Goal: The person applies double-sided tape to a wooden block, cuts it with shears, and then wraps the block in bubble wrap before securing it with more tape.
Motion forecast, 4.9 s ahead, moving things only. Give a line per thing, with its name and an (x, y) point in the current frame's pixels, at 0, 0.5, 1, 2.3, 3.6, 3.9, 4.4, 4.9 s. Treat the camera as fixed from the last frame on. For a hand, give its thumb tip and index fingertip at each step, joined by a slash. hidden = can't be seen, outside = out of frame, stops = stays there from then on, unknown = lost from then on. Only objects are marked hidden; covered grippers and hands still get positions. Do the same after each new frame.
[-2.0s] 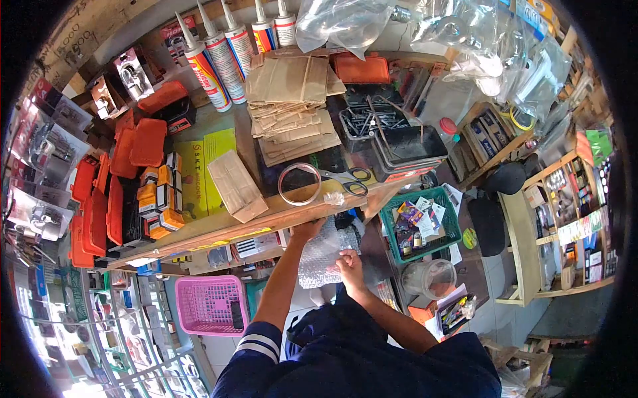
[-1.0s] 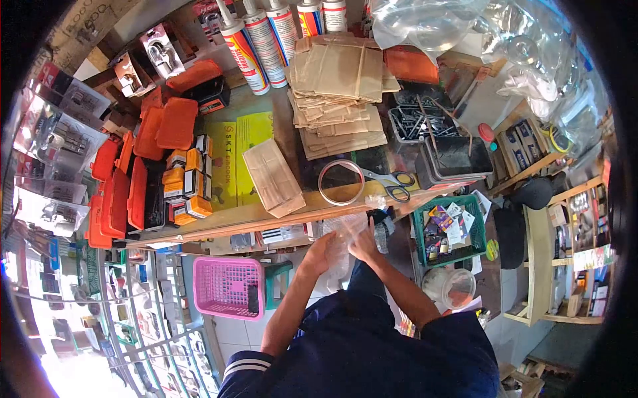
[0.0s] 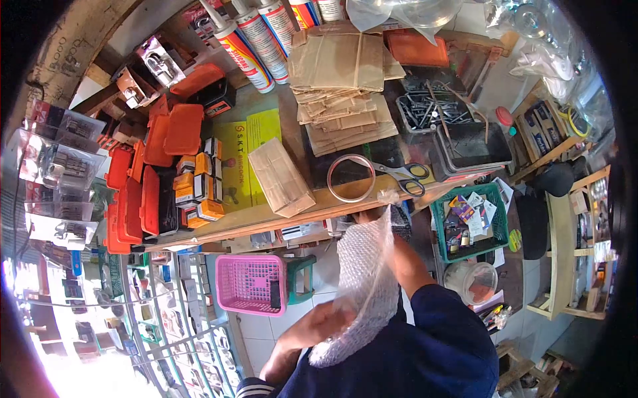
clear bubble wrap sheet: (363, 287) (288, 318) outside (163, 298) (155, 347) (162, 332) (182, 324) hidden
light brown wooden block: (281, 178) (281, 178) (281, 178) (281, 178) (292, 175) (321, 158) (267, 169) (255, 152)
left hand: (346, 316)/(353, 312) (286, 344)/(303, 324) (300, 354)/(309, 338) (258, 276)/(264, 275) (241, 259)/(246, 250) (246, 255)/(250, 248) (246, 243)/(250, 235) (261, 273)/(225, 269)
right hand: (353, 209)/(360, 194) (349, 225)/(352, 224) (329, 275)/(306, 266) (196, 69)/(212, 55) (288, 213)/(298, 179) (340, 187)/(346, 166) (302, 171)/(288, 171) (275, 152)/(271, 152)

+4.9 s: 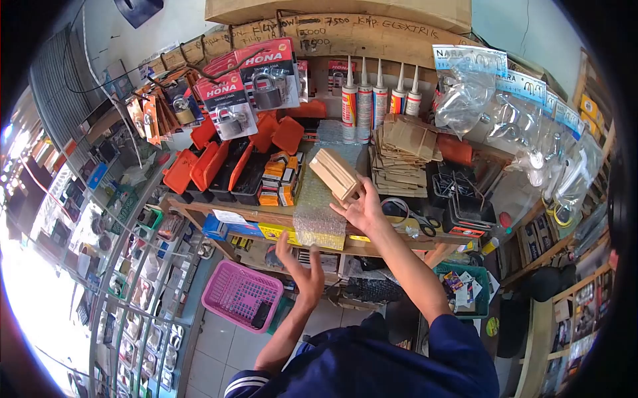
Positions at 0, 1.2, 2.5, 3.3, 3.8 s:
light brown wooden block: (336, 174) (349, 169) (352, 196) (362, 221) (366, 225)
left hand: (315, 246)/(291, 231) (364, 214)/(352, 185) (361, 243)/(365, 222) (366, 267)/(374, 250) (370, 271)/(377, 254)
right hand: (359, 175)/(347, 178) (372, 179)/(352, 177) (384, 211)/(360, 207) (389, 244)/(361, 236) (389, 249)/(365, 241)

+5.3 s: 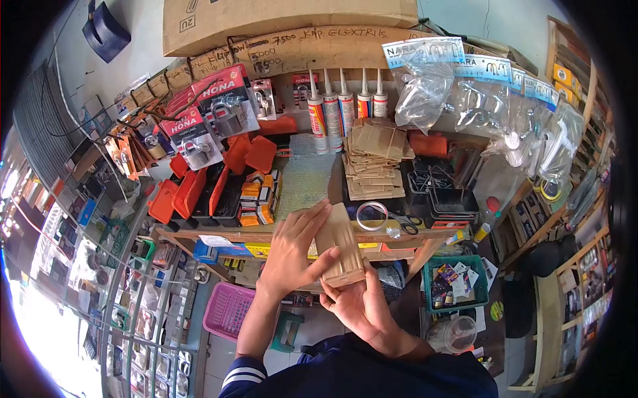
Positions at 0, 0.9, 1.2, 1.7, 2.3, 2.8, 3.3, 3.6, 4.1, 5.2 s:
clear bubble wrap sheet: (307, 184) (307, 184) (307, 184) (285, 221) (283, 226) (288, 199) (291, 193) (302, 189) (310, 190) (299, 199)
light brown wooden block: (339, 245) (333, 243) (329, 208) (310, 194) (304, 202) (302, 217) (301, 219) (303, 219) (303, 219) (310, 226)
left hand: (338, 253)/(325, 206) (331, 262)/(312, 215) (284, 257)/(278, 252) (297, 266)/(300, 265) (301, 267)/(304, 270) (300, 269)/(305, 271) (293, 254)/(301, 254) (285, 217)/(298, 217) (285, 190)/(277, 174) (305, 207)/(301, 205)
right hand: (367, 260)/(340, 258) (359, 251)/(338, 255) (356, 205)/(339, 214) (326, 185)/(322, 190) (318, 200)/(323, 198) (317, 224)/(317, 207) (322, 231)/(315, 214) (334, 247)/(316, 212) (315, 217)/(314, 204) (313, 247)/(306, 219)

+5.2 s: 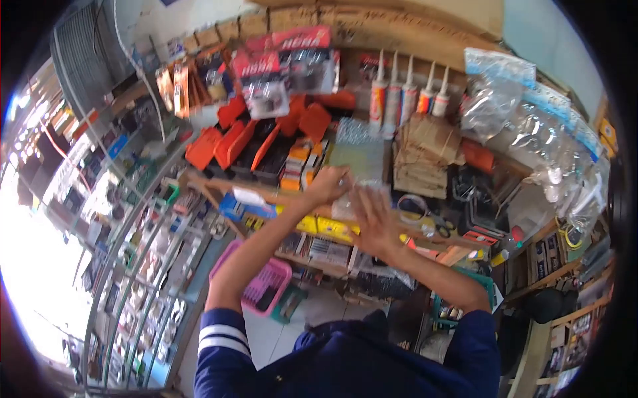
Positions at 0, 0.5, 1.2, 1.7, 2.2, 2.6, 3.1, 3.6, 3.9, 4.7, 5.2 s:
clear bubble wrap sheet: (359, 171) (361, 171) (361, 172) (357, 172) (358, 179) (358, 180) (359, 177) (354, 178) (355, 185) (353, 177) (357, 183)
light brown wooden block: (354, 203) (354, 204) (352, 198) (352, 196) (353, 195) (361, 193) (360, 183) hidden hidden hidden hidden
left hand: (351, 184)/(347, 180) (356, 185)/(349, 178) (365, 158)/(364, 154) (363, 178)/(370, 158) (355, 180)/(370, 159) (355, 179)/(371, 159) (354, 172)/(369, 156) (356, 175)/(370, 159) (361, 177)/(373, 164) (362, 164)/(369, 164) (355, 174)/(365, 173)
right hand: (350, 224)/(353, 194) (351, 227)/(359, 189) (357, 218)/(358, 189) (355, 215)/(361, 189) (360, 208)/(362, 187) (358, 193)/(356, 180) (352, 176)/(357, 177) (350, 199)/(350, 170) (351, 202)/(351, 178) (351, 177)/(359, 164) (354, 189)/(359, 175)

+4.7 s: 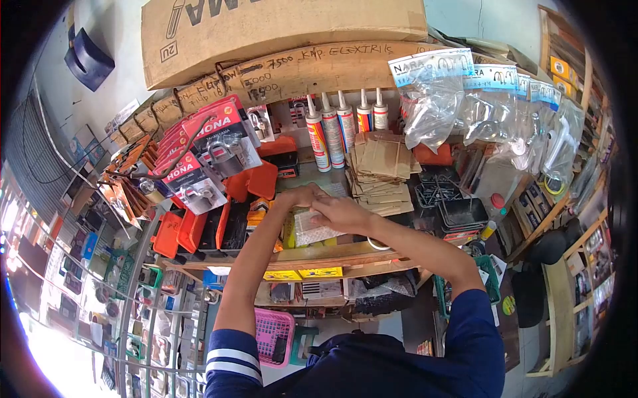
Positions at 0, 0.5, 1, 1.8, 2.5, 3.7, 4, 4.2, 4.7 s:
clear bubble wrap sheet: (315, 225) (321, 231) (320, 225) (315, 228) (328, 235) (324, 236) (322, 228) stops
left hand: (321, 205)/(328, 201) (317, 218)/(327, 212) (313, 207)/(318, 192) (323, 216)/(321, 209) (319, 248)/(325, 238) (313, 240)/(322, 225) (312, 236)/(320, 223) (312, 238)/(319, 222) (322, 244)/(320, 217)
right hand: (313, 227)/(317, 210) (318, 239)/(320, 221) (313, 223)/(323, 207) (318, 235)/(326, 214) (342, 245)/(331, 220) (338, 235)/(327, 227) (337, 233)/(325, 225) (337, 234)/(326, 227) (366, 244)/(368, 225)

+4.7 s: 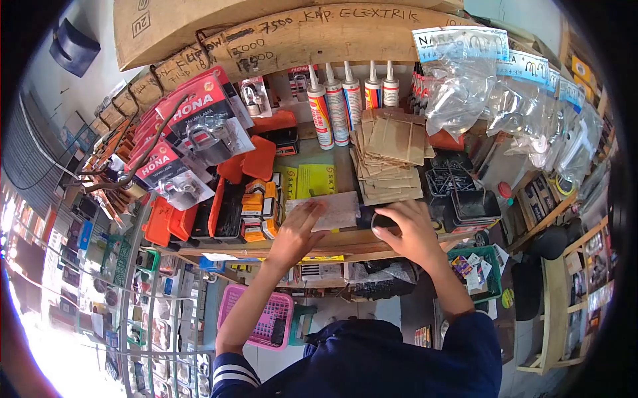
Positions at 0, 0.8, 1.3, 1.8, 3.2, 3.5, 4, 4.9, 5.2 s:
roll of double-sided tape: (386, 225) (379, 256) (359, 304) (337, 312) (454, 354) (452, 351) (454, 356) (441, 367) (451, 371)
left hand: (324, 232)/(322, 203) (354, 271)/(355, 243) (337, 307)/(342, 295) (323, 321)/(332, 310) (418, 363)/(421, 346) (414, 355)/(409, 353) (416, 360)/(400, 358) (430, 374)/(443, 365) (427, 381)/(435, 369)
right hand: (373, 237)/(375, 215) (372, 284)/(368, 281) (360, 307)/(358, 298) (345, 314)/(338, 314) (447, 355)/(464, 361) (448, 355)/(461, 359) (451, 362)/(460, 366) (438, 369)/(445, 366) (435, 372)/(448, 369)

